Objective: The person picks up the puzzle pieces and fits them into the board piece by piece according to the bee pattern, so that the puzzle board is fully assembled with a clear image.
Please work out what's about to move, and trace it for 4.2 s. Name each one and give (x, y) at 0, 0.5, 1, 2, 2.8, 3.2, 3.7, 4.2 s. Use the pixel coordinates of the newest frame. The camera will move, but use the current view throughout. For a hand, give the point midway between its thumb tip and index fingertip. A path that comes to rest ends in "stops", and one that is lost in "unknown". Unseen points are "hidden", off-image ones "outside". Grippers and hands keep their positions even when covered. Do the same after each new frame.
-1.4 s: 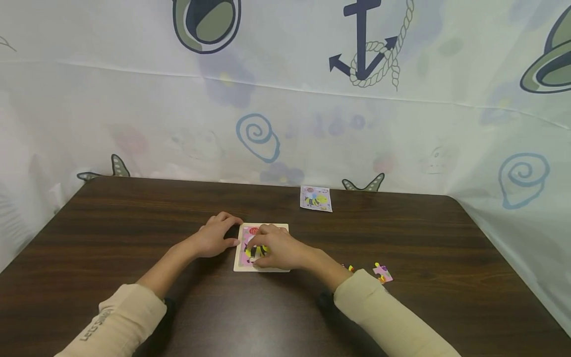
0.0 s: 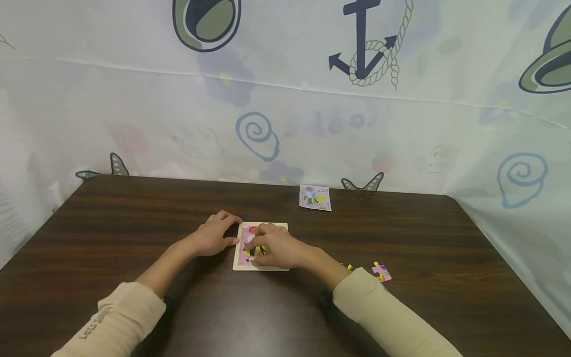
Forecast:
right hand: (242, 257) (242, 257) (248, 253) (305, 250) (346, 272) stops

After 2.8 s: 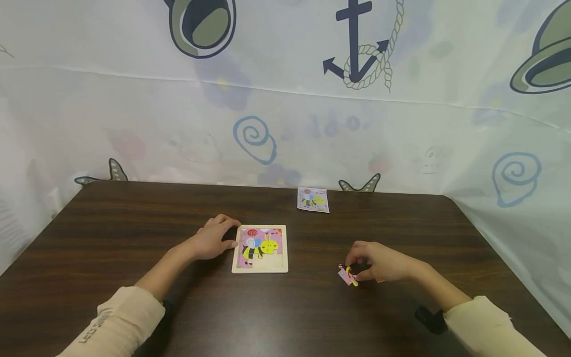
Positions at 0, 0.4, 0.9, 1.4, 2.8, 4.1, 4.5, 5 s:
pink puzzle piece with bee stripes and legs: (348, 276) (348, 275) (345, 273) (343, 272) (341, 266) (282, 257) (265, 259) (258, 259)
right hand: (344, 272) (344, 274) (342, 273) (342, 275) (340, 267) (281, 257) (265, 259) (257, 261)

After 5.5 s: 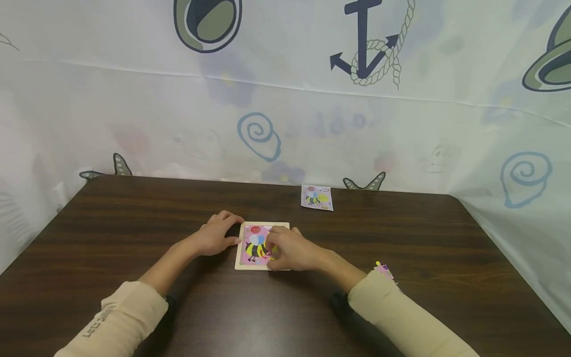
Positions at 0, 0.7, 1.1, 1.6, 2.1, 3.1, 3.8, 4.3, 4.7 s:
right hand: (261, 260) (261, 258) (262, 260) (262, 259) (277, 255) (347, 255) (379, 270) stops

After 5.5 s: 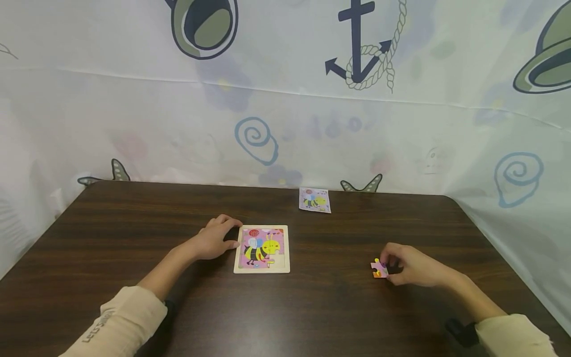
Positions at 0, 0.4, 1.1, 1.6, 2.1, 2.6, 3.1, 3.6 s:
pink corner puzzle piece with orange patch: (379, 269) (362, 265) (315, 260) (287, 260) (274, 261) stops
right hand: (377, 270) (359, 267) (314, 261) (285, 260) (274, 262) stops

